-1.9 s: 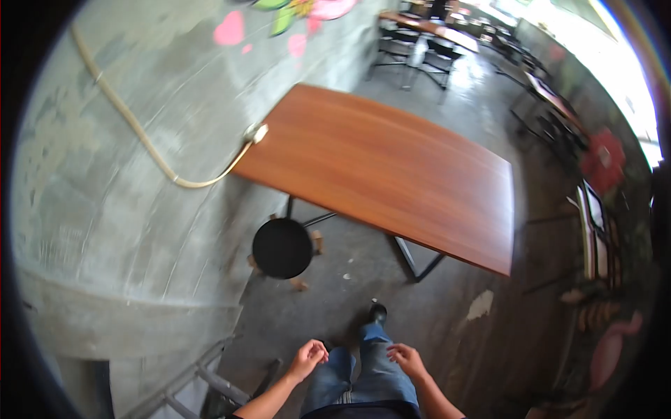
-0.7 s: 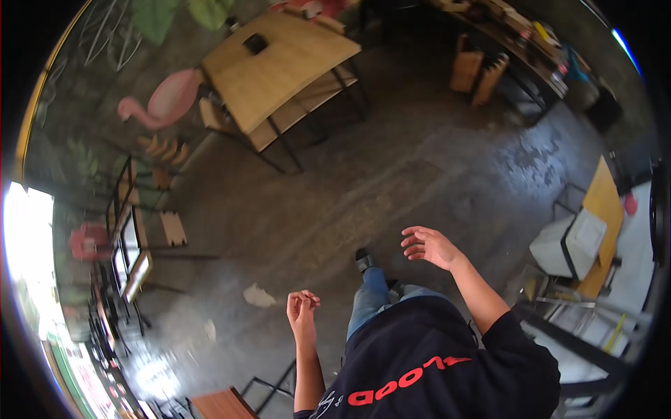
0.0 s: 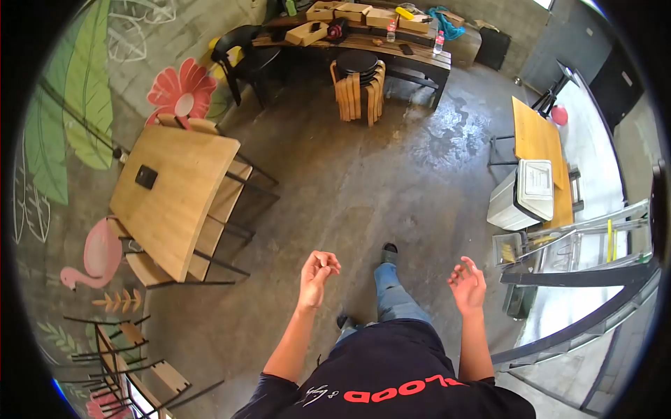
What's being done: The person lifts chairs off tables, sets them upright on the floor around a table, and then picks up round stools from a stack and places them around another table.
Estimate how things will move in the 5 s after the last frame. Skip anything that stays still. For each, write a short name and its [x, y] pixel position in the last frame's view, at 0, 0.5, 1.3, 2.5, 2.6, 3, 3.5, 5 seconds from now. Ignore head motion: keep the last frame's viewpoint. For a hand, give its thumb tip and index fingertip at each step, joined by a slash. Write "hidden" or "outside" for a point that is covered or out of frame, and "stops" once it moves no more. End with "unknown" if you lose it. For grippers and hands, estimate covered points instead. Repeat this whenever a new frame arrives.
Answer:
round black stool with wooden legs: [356, 63] [356, 63] [356, 63] [355, 63] [352, 57] [340, 33] [366, 53] [389, 266]
left hand: [331, 269]/[326, 267] [385, 164]/[379, 165] [332, 43]/[328, 44] [374, 40]/[375, 41] [376, 41]/[375, 41] [384, 45]/[383, 45] [385, 88]/[377, 93] [426, 254]/[431, 255]
right hand: [476, 268]/[465, 259] [437, 130]/[428, 129] [385, 49]/[383, 52] [365, 54]/[366, 58] [362, 49]/[363, 52] [350, 24]/[349, 27] [364, 39]/[355, 40] [348, 257]/[331, 269]

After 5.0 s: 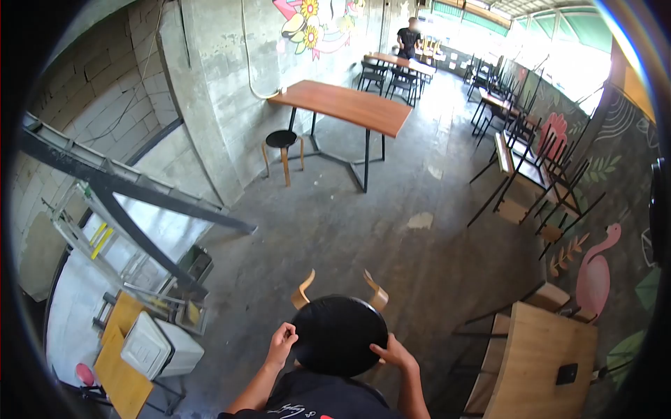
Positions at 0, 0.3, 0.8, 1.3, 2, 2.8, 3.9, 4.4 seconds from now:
round black stool with wooden legs: [339, 334] [342, 260] [335, 165] [316, 121] [317, 114] [314, 125] [275, 125] hidden
left hand: [298, 340]/[294, 338] [311, 272]/[307, 270] [313, 198]/[308, 200] [302, 159]/[299, 160] [314, 128]/[311, 124] [309, 136]/[306, 134] [283, 98]/[284, 96] [201, 132]/[201, 127]
right hand: [370, 347]/[384, 338] [374, 301]/[383, 300] [367, 206]/[371, 208] [336, 145]/[338, 150] [338, 137]/[336, 144] [332, 144]/[331, 149] [294, 183]/[293, 186] [273, 199]/[275, 201]

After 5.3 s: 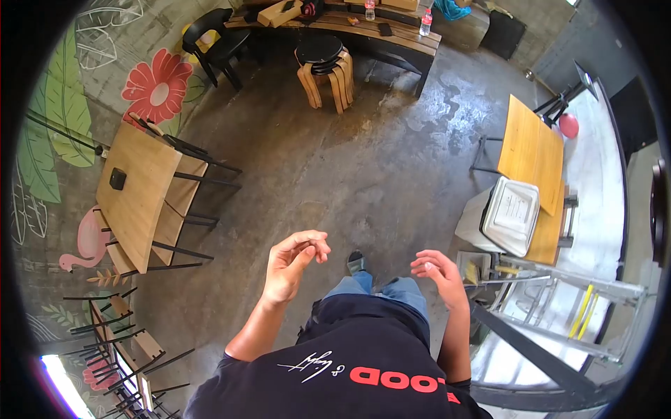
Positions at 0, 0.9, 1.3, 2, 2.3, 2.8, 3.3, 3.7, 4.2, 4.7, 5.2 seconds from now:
round black stool with wooden legs: [319, 50] [319, 50] [319, 50] [319, 50] [319, 54] [324, 62] [329, 32] [343, 47] [355, 77] [296, 113] [279, 171]
left hand: [314, 251]/[321, 239] [327, 54]/[321, 58] [309, 20]/[305, 24] outside [314, 24]/[313, 23] [303, 58]/[301, 66] [307, 27]/[312, 31] [344, 51]/[338, 52] [382, 75]/[377, 82] [312, 115]/[311, 116] [287, 171]/[290, 175]
right hand: [427, 264]/[419, 257] [401, 44]/[396, 47] [359, 28]/[356, 31] [335, 7]/[333, 10] [335, 36]/[338, 36] [330, 34]/[334, 37] [326, 1]/[325, 7] outside/[321, 6] [313, 43]/[316, 49] [249, 81]/[246, 101] [241, 147]/[242, 158]

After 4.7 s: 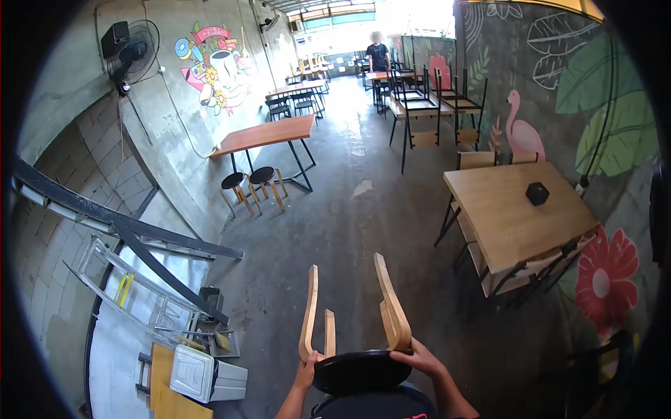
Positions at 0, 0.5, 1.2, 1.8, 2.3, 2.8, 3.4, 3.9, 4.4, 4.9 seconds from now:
round black stool with wooden legs: [362, 369] [360, 320] [330, 250] [311, 221] [313, 196] [312, 185] [301, 175] [299, 172] [296, 176] [294, 170]
left hand: [314, 352]/[326, 359] [316, 305]/[324, 310] [293, 239]/[301, 240] [292, 224]/[291, 227] [295, 199]/[292, 200] [292, 183]/[292, 186] [282, 166]/[283, 169] [284, 167]/[284, 171] [285, 168]/[282, 173] [293, 172]/[294, 174]
right hand: [392, 353]/[393, 340] [390, 311]/[393, 309] [345, 234]/[353, 233] [321, 193]/[324, 192] [318, 167]/[323, 168] [316, 161]/[323, 161] [309, 156]/[311, 158] [301, 156]/[302, 155] [296, 160]/[298, 160] [295, 158]/[294, 157]

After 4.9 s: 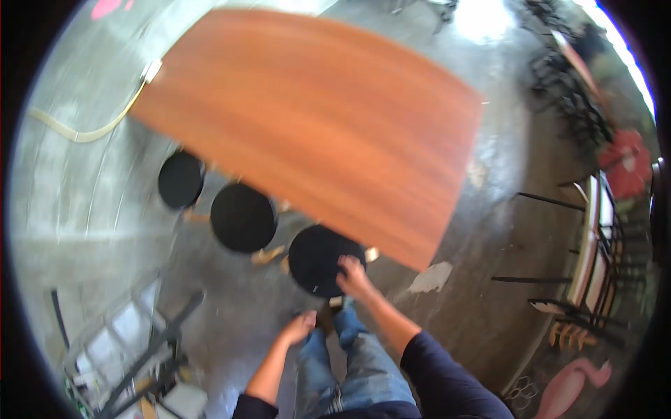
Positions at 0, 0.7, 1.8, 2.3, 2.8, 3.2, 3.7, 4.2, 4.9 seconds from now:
left hand: [312, 323]/[315, 315] [264, 342]/[263, 340] outside outside outside outside outside outside outside
right hand: [339, 277]/[340, 261] [347, 361]/[351, 348] outside outside outside outside outside outside outside

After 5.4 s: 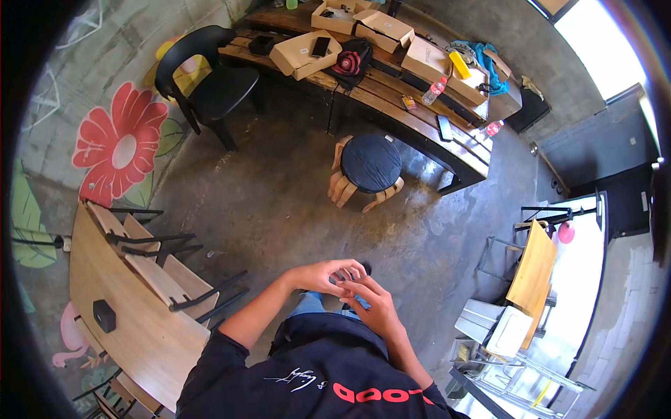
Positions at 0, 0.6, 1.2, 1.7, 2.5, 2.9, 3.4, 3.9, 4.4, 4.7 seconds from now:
round black stool with wooden legs: [371, 163] [370, 160] [375, 158] [369, 233] [366, 379] [363, 391] [308, 392] outside outside outside
left hand: [350, 296]/[364, 276] [346, 162]/[340, 162] [352, 152]/[346, 162] [340, 254]/[336, 255] [403, 390]/[400, 390] [410, 394]/[405, 395] [361, 406]/[360, 406] outside outside outside
right hand: [346, 299]/[345, 284] [394, 158]/[401, 154] [402, 135]/[404, 135] [401, 208]/[391, 196] [360, 395]/[346, 392] [350, 407]/[335, 404] [285, 402]/[267, 391] outside outside outside

